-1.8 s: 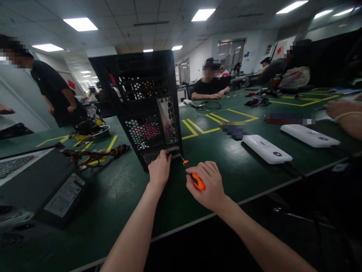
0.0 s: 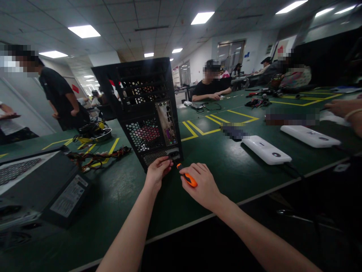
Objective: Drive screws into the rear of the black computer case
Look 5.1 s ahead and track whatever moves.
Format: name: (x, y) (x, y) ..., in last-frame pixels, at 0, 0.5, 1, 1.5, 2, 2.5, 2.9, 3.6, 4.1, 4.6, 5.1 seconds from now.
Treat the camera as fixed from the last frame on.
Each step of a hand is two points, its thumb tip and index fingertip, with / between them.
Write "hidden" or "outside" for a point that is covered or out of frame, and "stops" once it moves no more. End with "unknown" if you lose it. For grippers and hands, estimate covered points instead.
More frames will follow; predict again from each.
orange and black screwdriver: (186, 175) (187, 184) (184, 185) (189, 187) (191, 193) (192, 194) (188, 190) (184, 182) (183, 182) (182, 180) (179, 182)
right hand: (185, 178)/(181, 174) (185, 188)/(181, 183) (184, 188)/(180, 184) (189, 191)/(185, 187) (190, 198)/(186, 193) (190, 199)/(186, 194) (186, 193)/(182, 189) (184, 185)/(179, 180) (184, 185)/(178, 180) (183, 182)/(178, 176) (176, 181)/(175, 176)

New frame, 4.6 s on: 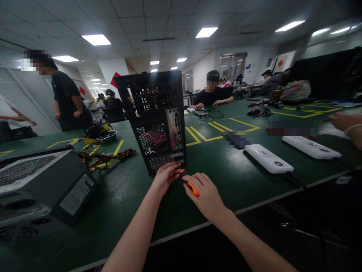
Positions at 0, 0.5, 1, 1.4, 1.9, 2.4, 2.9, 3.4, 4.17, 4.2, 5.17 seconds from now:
orange and black screwdriver: (188, 184) (185, 185) (186, 182) (189, 183) (183, 189) (185, 189) (182, 188) (185, 185) stops
right hand: (189, 186)/(184, 180) (183, 184)/(182, 179) (182, 186)/(181, 177) (184, 182)/(183, 177) (179, 179)/(179, 182) (183, 179)/(178, 180) (181, 182)/(179, 178) (179, 187)/(183, 177) stops

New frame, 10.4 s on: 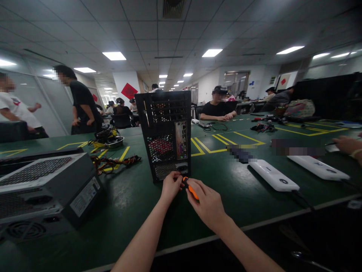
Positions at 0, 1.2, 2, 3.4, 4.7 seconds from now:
right hand: (190, 192)/(186, 182) (190, 197)/(184, 190) (191, 196)/(186, 189) (191, 192)/(190, 185) (189, 196)/(184, 191)

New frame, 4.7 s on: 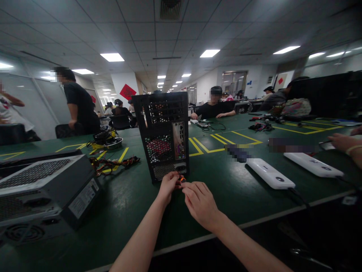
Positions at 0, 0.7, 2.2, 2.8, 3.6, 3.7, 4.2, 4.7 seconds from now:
orange and black screwdriver: (185, 185) (185, 188) (190, 190) (188, 192) (188, 190) (188, 189) (189, 189) (191, 187)

